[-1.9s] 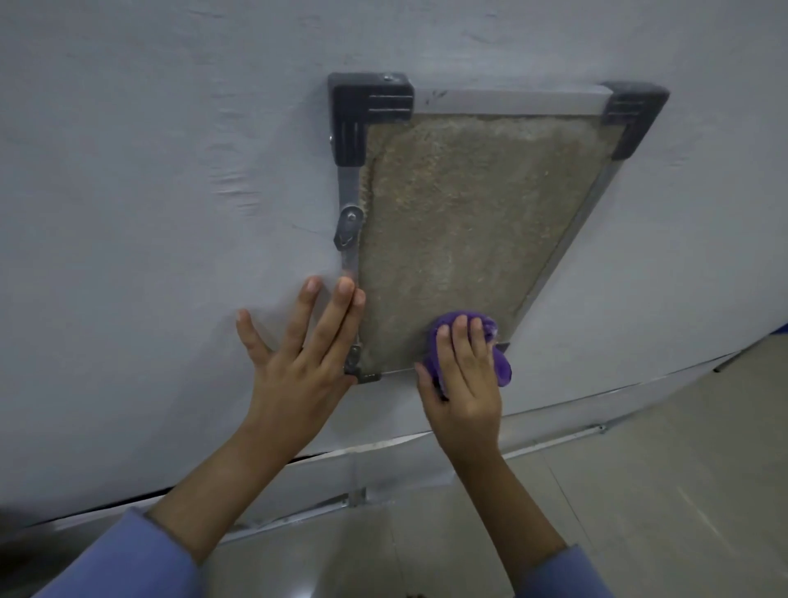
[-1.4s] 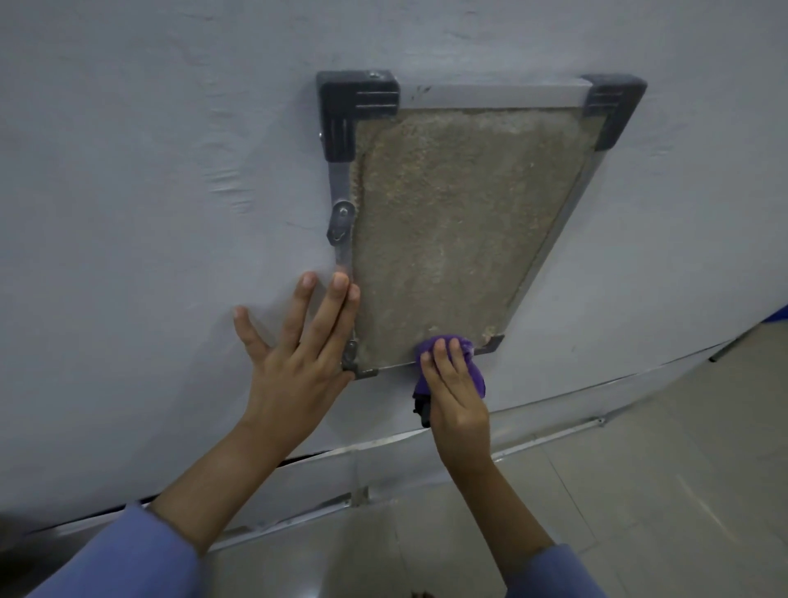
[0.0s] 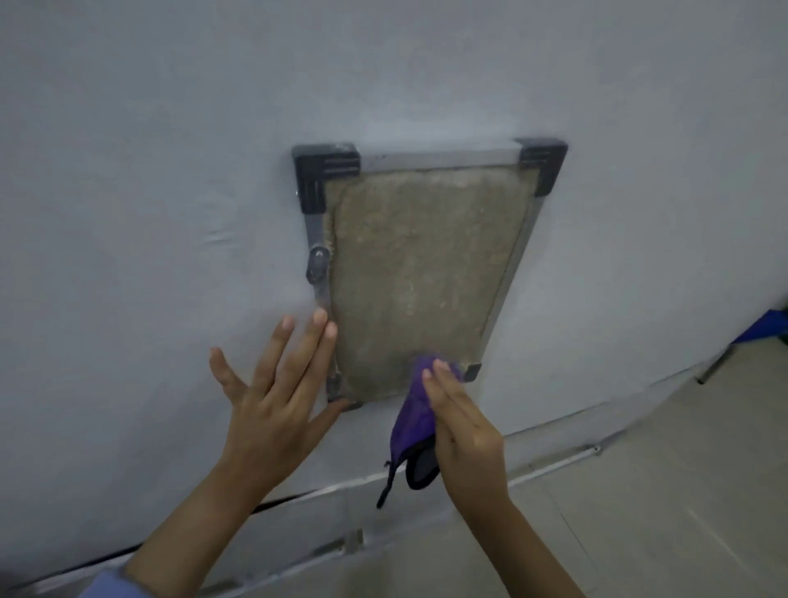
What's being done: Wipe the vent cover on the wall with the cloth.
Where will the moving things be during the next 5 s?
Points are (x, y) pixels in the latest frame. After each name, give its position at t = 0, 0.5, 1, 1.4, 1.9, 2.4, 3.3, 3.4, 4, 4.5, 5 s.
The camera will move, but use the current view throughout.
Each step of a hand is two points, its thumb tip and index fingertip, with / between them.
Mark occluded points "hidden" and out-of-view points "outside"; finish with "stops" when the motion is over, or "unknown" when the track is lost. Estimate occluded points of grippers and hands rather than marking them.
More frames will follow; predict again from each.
purple cloth with black trim: (419, 419) (485, 231) (438, 269) (418, 227) (405, 317) (403, 391) (440, 215) (438, 221) (426, 324) (428, 385) (517, 313)
left hand: (339, 379)/(325, 317) (342, 296)/(298, 158) (329, 296)/(296, 154) (323, 301)/(296, 154) (330, 303)/(291, 159) (325, 317)/(289, 171) (328, 336)/(309, 200) (327, 336)/(309, 199) (327, 332)/(305, 200) (325, 380)/(322, 276) (329, 367)/(321, 276)
right hand: (441, 396)/(432, 371) (450, 238)/(514, 182) (420, 270)/(428, 238) (400, 242)/(379, 200) (374, 334)/(345, 319) (386, 414)/(360, 408) (395, 252)/(390, 199) (401, 247)/(392, 204) (407, 343)/(371, 331) (411, 407)/(380, 404) (531, 298)/(514, 266)

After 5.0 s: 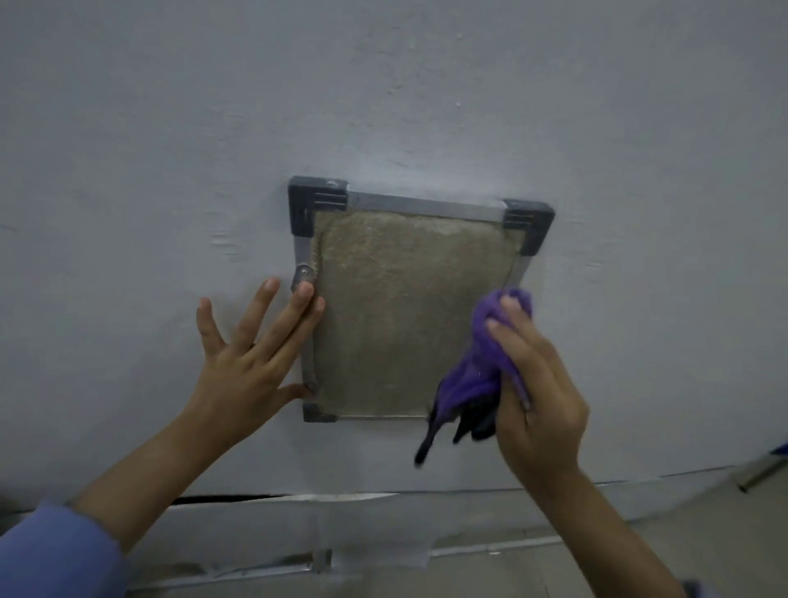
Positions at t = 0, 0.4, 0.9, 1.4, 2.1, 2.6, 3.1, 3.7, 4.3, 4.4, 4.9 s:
purple cloth with black trim: (484, 364) (481, 295) (444, 389) (442, 452) (465, 346) (480, 277) (390, 270) (356, 377) (393, 432) (393, 444) (324, 523)
left hand: (310, 377)/(312, 291) (314, 374)/(314, 294) (302, 379)/(313, 292) (314, 379)/(310, 290) (318, 327)/(298, 196) (307, 333)/(299, 202) (309, 329)/(298, 196) (300, 332)/(296, 191) (303, 344)/(287, 207) (307, 355)/(281, 231) (287, 490)/(274, 382)
right hand: (501, 352)/(489, 316) (438, 310)/(447, 270) (438, 400)/(411, 384) (443, 452)/(415, 433) (464, 354)/(473, 314) (491, 283)/(513, 243) (399, 277)/(415, 249) (342, 389)/(330, 374) (380, 463)/(360, 444) (391, 474)/(366, 447) (343, 464)/(319, 479)

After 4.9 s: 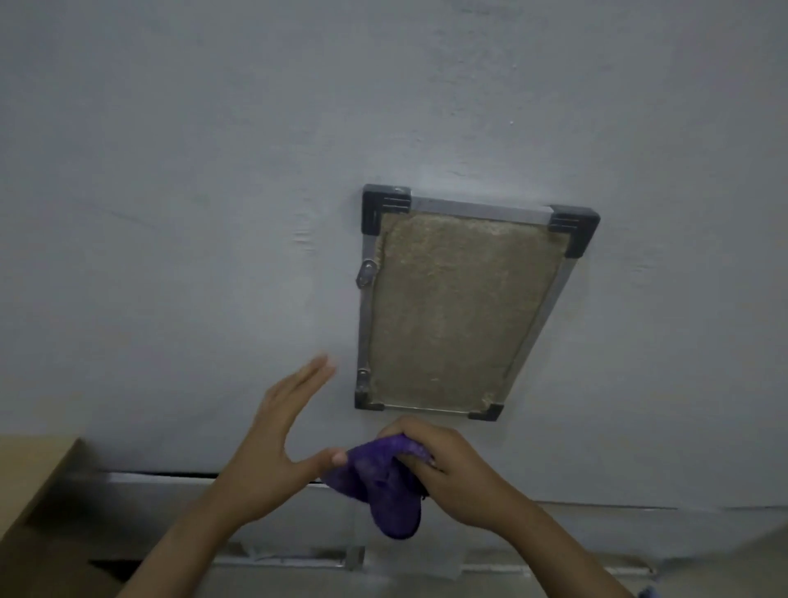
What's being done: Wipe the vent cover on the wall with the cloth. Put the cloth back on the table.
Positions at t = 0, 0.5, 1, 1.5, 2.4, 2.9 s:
purple cloth with black trim: (384, 478) (247, 474) outside outside outside outside
left hand: (352, 450)/(338, 362) (206, 468)/(190, 473) outside outside outside outside
right hand: (395, 441)/(375, 449) (300, 430)/(285, 422) outside outside outside (59, 451)/(64, 468)

